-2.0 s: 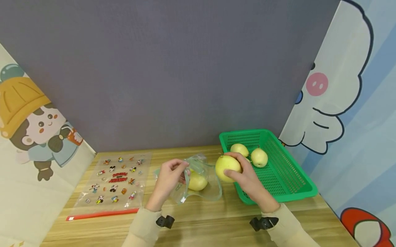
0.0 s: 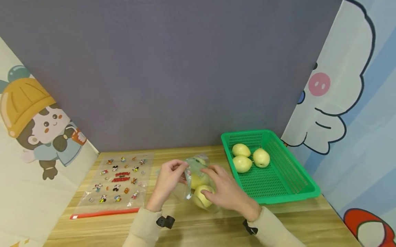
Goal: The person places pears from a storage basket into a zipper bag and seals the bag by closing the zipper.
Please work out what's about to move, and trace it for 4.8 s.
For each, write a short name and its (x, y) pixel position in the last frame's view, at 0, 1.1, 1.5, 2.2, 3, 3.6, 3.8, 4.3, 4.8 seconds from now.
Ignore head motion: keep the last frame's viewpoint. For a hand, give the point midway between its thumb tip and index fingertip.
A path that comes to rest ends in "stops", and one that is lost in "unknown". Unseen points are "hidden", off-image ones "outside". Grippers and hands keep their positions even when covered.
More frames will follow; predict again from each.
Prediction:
yellow pear: (203, 196) (197, 197) (197, 197) (197, 197) (184, 186) (176, 182) (176, 184) (177, 187) (179, 188)
clear bag with green zipper: (197, 183) (198, 184) (196, 184) (193, 184) (193, 177) (191, 172) (192, 170) (196, 167) (195, 167)
left hand: (189, 167) (189, 168) (189, 172) (183, 211) (166, 191) (158, 165) (158, 158) (160, 144) (161, 145)
right hand: (202, 182) (213, 183) (215, 183) (220, 182) (228, 174) (231, 155) (231, 150) (236, 139) (235, 140)

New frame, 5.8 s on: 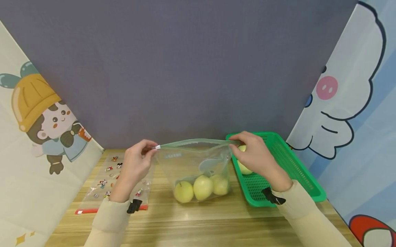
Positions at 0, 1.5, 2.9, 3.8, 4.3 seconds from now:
left hand: (157, 149) (165, 150) stops
right hand: (231, 144) (171, 146) (173, 150) (179, 149) (185, 149)

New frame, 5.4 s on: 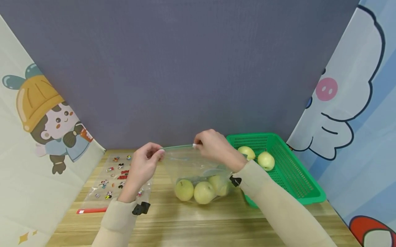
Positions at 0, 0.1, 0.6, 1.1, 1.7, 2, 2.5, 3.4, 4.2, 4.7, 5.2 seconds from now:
yellow pear: (184, 190) (184, 190) (184, 190) (184, 190) (184, 190) (184, 190) (184, 190) (184, 190) (184, 190) (184, 190) (184, 180)
clear bag with green zipper: (199, 173) (199, 173) (199, 173) (199, 172) (199, 172) (199, 172) (200, 172) (199, 171) (199, 170) (199, 169) (199, 157)
left hand: (164, 152) (164, 152) (164, 152) (164, 152) (163, 152) (162, 152) (163, 151) (162, 151) (162, 150) (161, 148) (161, 135)
right hand: (195, 148) (196, 148) (201, 148) (206, 148) (211, 147) (215, 147) (222, 146) (232, 144) (237, 144) (235, 140) (237, 126)

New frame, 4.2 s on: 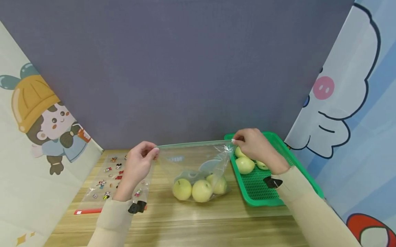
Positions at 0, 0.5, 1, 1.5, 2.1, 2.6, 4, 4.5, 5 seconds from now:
yellow pear: (182, 189) (182, 189) (181, 179) (181, 167) (181, 164) (179, 167) hidden hidden hidden
clear bag with green zipper: (196, 170) (196, 168) (196, 157) (196, 147) (197, 144) (195, 151) stops
left hand: (159, 150) (158, 148) (158, 135) (161, 122) (163, 116) (163, 128) (202, 162) (203, 162) (200, 164)
right hand: (234, 144) (232, 139) (234, 126) (233, 119) (234, 115) (230, 128) (229, 131) (234, 144) (216, 162)

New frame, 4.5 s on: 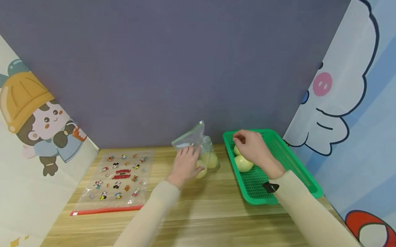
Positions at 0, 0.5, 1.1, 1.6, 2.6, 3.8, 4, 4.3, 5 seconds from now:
cartoon-printed bag with red zipper: (116, 180) (116, 180) (116, 180) (119, 181) (130, 184) (135, 185) (135, 187) (136, 188) (145, 186)
left hand: (204, 158) (201, 160) (170, 173) (147, 190) (155, 198) (161, 203) (162, 201) (163, 202) (152, 205)
right hand: (235, 138) (218, 157) (211, 165) (206, 172) (200, 187) (173, 203) (173, 202) (173, 201) (180, 189)

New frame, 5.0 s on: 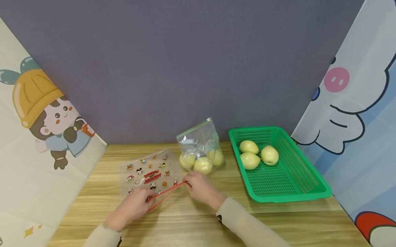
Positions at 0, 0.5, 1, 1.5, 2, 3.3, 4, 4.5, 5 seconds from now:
cartoon-printed bag with red zipper: (150, 181) (154, 182) (156, 185) (164, 189) (176, 177) (186, 181) (184, 182) stops
left hand: (158, 201) (162, 195) (169, 193) (167, 186) (168, 178) (193, 174) (198, 176) stops
right hand: (185, 186) (189, 175) (180, 189) (190, 182) (212, 170) (219, 173) (230, 165) (241, 152) (244, 150)

